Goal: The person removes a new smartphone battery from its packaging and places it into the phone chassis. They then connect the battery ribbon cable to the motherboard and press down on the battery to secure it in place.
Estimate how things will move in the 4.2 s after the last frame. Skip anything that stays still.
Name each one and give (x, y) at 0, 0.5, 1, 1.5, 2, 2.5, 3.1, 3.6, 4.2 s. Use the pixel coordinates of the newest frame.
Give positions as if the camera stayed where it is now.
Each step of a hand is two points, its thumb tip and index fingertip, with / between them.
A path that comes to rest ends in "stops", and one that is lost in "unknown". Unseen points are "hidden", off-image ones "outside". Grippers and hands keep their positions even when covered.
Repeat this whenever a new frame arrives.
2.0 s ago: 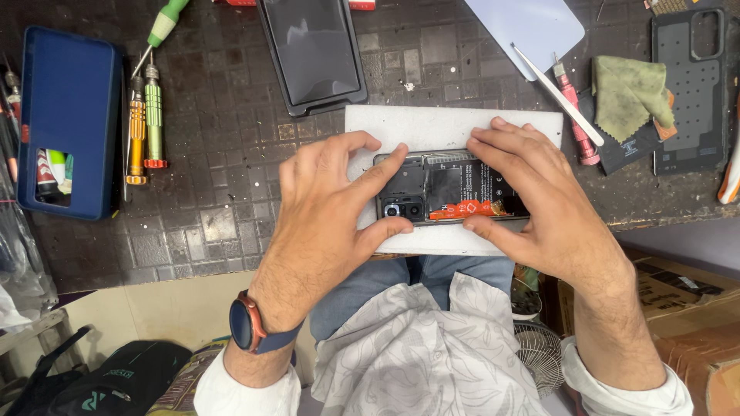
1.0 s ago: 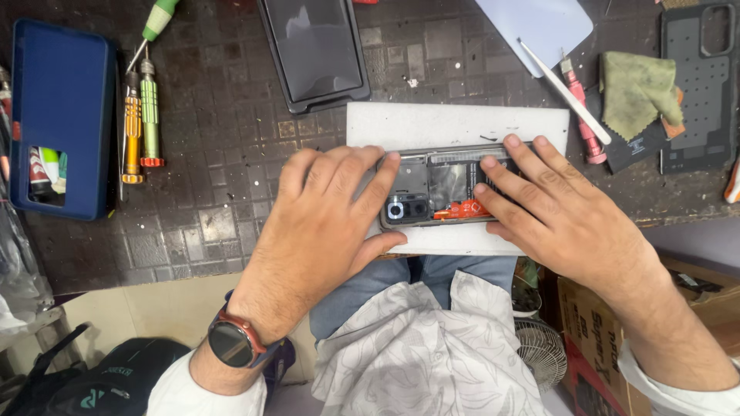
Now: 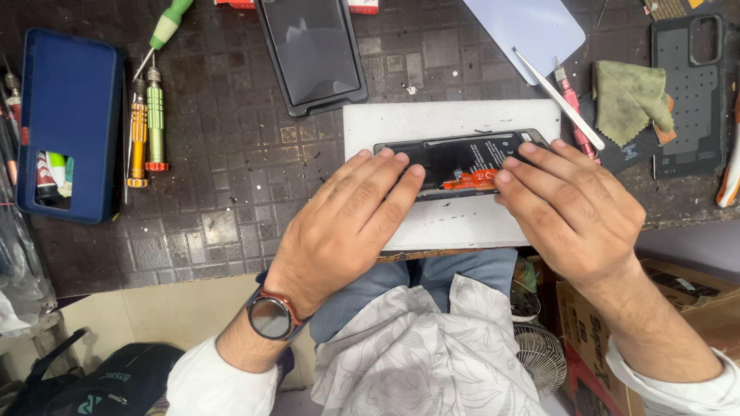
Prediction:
opened smartphone with exposed battery: (461, 168) (490, 176) (491, 209) (476, 213) (467, 210) (478, 208) (463, 217) (484, 227) (489, 234)
left hand: (395, 203)/(411, 166) (420, 210)/(431, 180) (443, 244)/(441, 218) (427, 239)/(424, 226) (415, 232)/(412, 220) (414, 231)/(411, 216) (383, 230)/(381, 199) (481, 302)/(476, 275) (485, 306)/(487, 251)
right hand: (495, 184)/(502, 175) (545, 185)/(542, 194) (478, 232)/(488, 230) (451, 234)/(453, 232) (474, 228)/(486, 215) (538, 216)/(562, 195) (545, 209)/(561, 211) (487, 227)/(528, 182) (528, 282)/(556, 261)

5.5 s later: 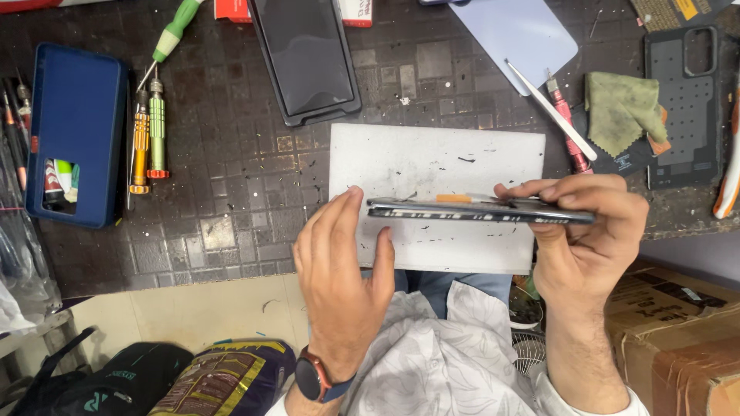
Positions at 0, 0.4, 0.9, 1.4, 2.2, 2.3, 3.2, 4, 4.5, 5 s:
opened smartphone with exposed battery: (480, 209) (479, 206) (470, 210) (470, 208) (465, 204) (466, 203) (475, 192) (480, 191) (473, 203) (437, 239)
left hand: (383, 234)/(354, 193) (389, 228)/(338, 183) (395, 217)/(395, 206) (392, 224)/(399, 213) (437, 229)/(451, 207) (441, 226)/(453, 207) (511, 223)/(526, 196) (510, 217)/(532, 197) (404, 218)/(377, 185) (397, 267)/(359, 221)
right hand: (535, 216)/(575, 201) (534, 201)/(554, 194) (531, 208)/(534, 203) (522, 212)/(524, 208) (483, 208)/(496, 209) (492, 220)/(515, 207) (533, 210)/(553, 211) (530, 222)/(565, 201) (536, 205)/(550, 203) (523, 217)/(534, 218)

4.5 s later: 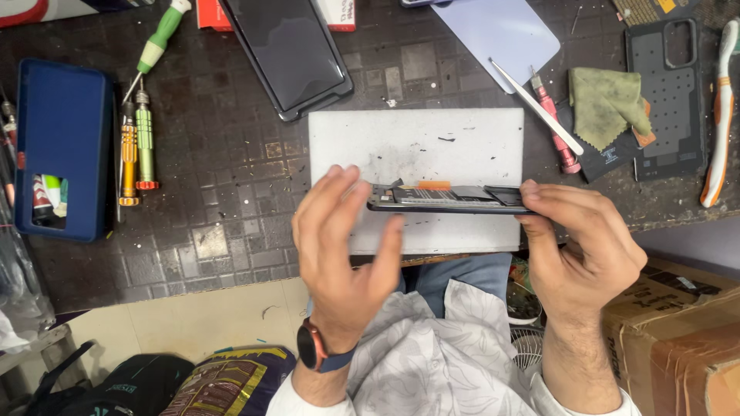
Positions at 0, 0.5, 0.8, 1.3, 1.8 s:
opened smartphone with exposed battery: (460, 200) (424, 236) (426, 245) stops
left hand: (391, 217)/(362, 185) (383, 266)/(343, 221) (393, 269)/(369, 262) (389, 266)/(379, 273) (394, 276)/(379, 280)
right hand: (523, 199)/(536, 197) (510, 211)/(520, 212) (498, 224)/(506, 219) (408, 287)/(425, 280) (406, 283)/(425, 281)

